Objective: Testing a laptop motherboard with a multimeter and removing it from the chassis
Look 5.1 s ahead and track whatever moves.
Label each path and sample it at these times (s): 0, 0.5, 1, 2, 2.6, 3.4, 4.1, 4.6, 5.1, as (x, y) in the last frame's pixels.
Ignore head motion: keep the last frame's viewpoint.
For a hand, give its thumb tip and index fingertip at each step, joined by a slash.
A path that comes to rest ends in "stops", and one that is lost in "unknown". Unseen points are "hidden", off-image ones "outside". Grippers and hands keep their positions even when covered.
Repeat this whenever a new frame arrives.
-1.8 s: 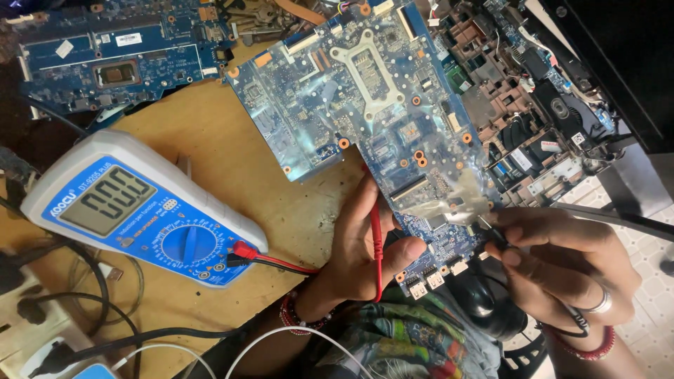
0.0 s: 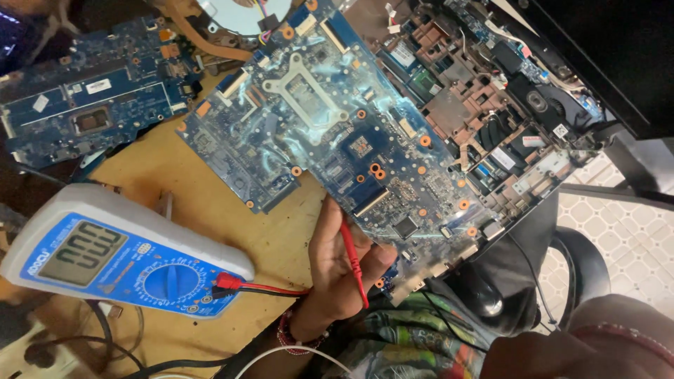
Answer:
black multimeter probe: hidden hidden hidden (469, 324) (471, 302) (494, 299) (500, 299) (501, 298) (486, 311)
left hand: (385, 256)/(336, 200) (387, 256)/(339, 195) (387, 253)/(340, 193) (383, 253)/(359, 176) (389, 255)/(368, 176) (395, 253)/(370, 190) (395, 254)/(369, 177) (395, 252)/(371, 179) (385, 251)/(352, 176)

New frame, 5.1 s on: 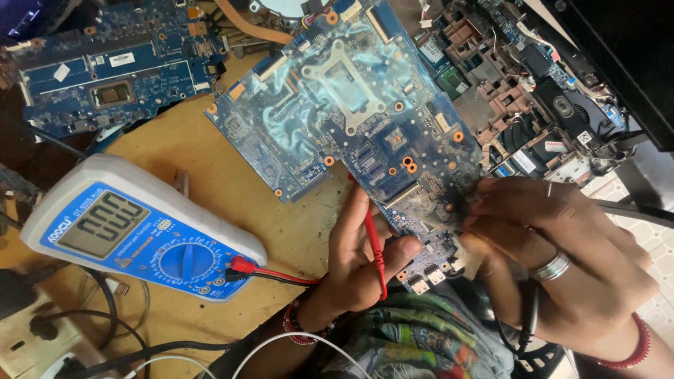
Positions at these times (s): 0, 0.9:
black multimeter probe: (531, 305) (522, 289)
left hand: (413, 243)/(382, 166) (391, 233)/(381, 156)
right hand: (475, 236)/(473, 226) (437, 287)/(437, 248)

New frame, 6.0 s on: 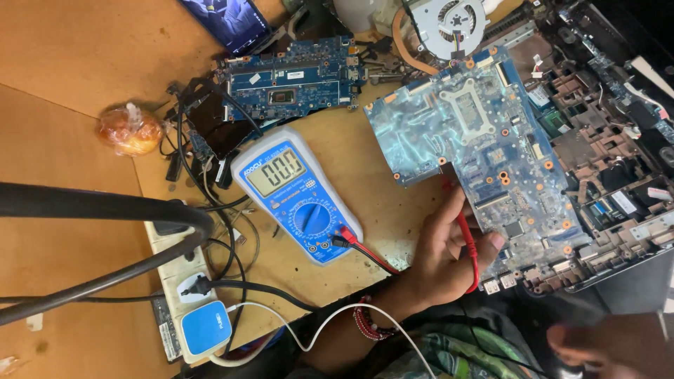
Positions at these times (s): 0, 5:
blue laptop motherboard with cooling fan: (481, 153) (585, 178)
red multimeter probe: (467, 234) (383, 214)
left hand: (500, 239)/(492, 188) (412, 200)/(390, 160)

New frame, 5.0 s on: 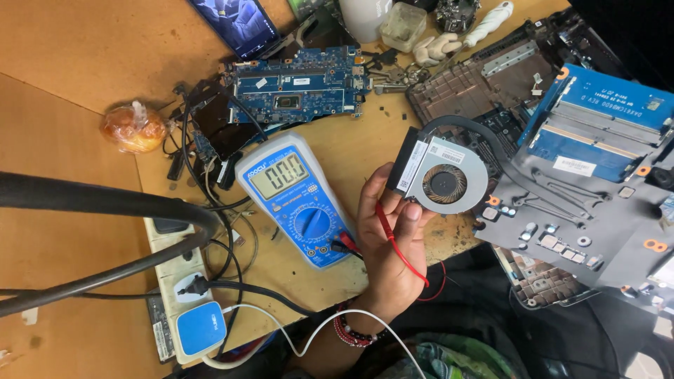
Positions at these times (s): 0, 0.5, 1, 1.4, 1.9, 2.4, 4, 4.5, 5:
blue laptop motherboard with cooling fan: (584, 195) (581, 200) (584, 198) (563, 209) (562, 210) (558, 210) (566, 216) (568, 209) (554, 217)
red multimeter probe: (384, 222) (390, 221) (403, 219) (413, 225) (417, 231) (410, 230) (403, 235) (404, 234) (432, 244)
left hand: (414, 209)/(393, 169) (420, 212)/(404, 172) (432, 212)/(423, 174) (444, 216)/(439, 187) (455, 226)/(433, 188) (428, 218)/(430, 204) (426, 222)/(433, 202) (424, 226)/(430, 209) (472, 247)/(446, 185)

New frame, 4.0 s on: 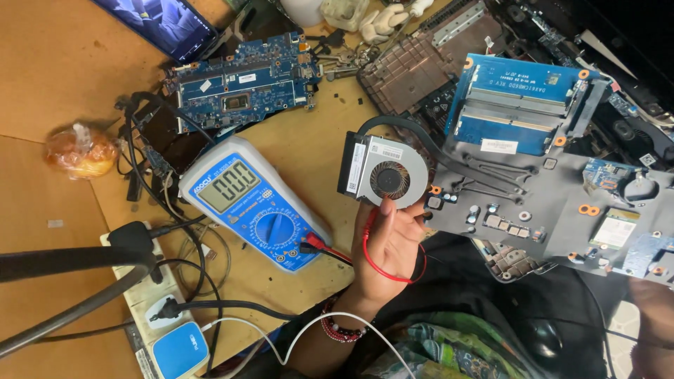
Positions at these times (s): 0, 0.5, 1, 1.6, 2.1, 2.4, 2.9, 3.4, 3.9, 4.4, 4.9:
blue laptop motherboard with cooling fan: (529, 181) (532, 173) (524, 181) (526, 191) (517, 192) (504, 190) (493, 184) (484, 179) (497, 179) (529, 193) (529, 192)
red multimeter probe: (370, 223) (372, 221) (398, 229) (399, 237) (399, 234) (393, 232) (383, 228) (383, 225) (391, 227) (407, 236) (406, 234)
black multimeter probe: hidden hidden hidden hidden hidden hidden hidden outside (584, 289) (618, 293) (618, 292)
left hand: (391, 207)/(396, 185) (391, 210)/(396, 192) (437, 228)/(406, 165) (439, 239)/(400, 178) (444, 235)/(402, 174) (435, 229)/(392, 170) (419, 214)/(378, 160) (414, 206)/(374, 160) (425, 212)/(388, 161) (443, 219)/(412, 165) (442, 218)/(412, 164)

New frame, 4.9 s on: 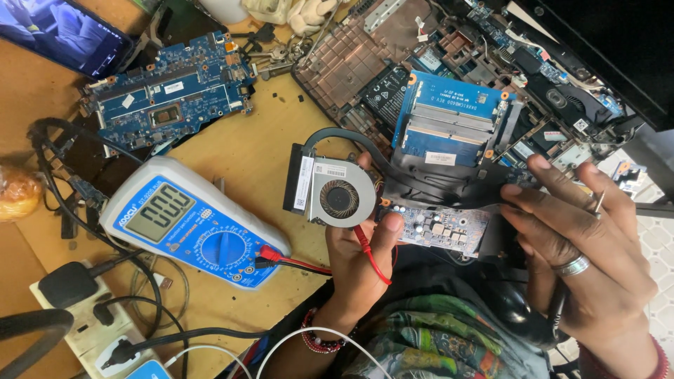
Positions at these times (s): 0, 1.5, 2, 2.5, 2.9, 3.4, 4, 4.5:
blue laptop motherboard with cooling fan: (474, 181) (433, 169) (439, 151) (433, 154) (427, 158) stops
red multimeter probe: (362, 239) (343, 221) (346, 222) (336, 228) (332, 231) (328, 232) stops
black multimeter probe: (567, 274) hidden hidden (564, 346) (598, 264) (563, 245) stops
left hand: (394, 218)/(360, 163) (361, 201)/(349, 153) (364, 200)/(341, 166) (350, 206)/(335, 186) (351, 218)/(331, 201) (346, 219)/(337, 210) (344, 217)/(325, 186) (344, 217)/(336, 204)

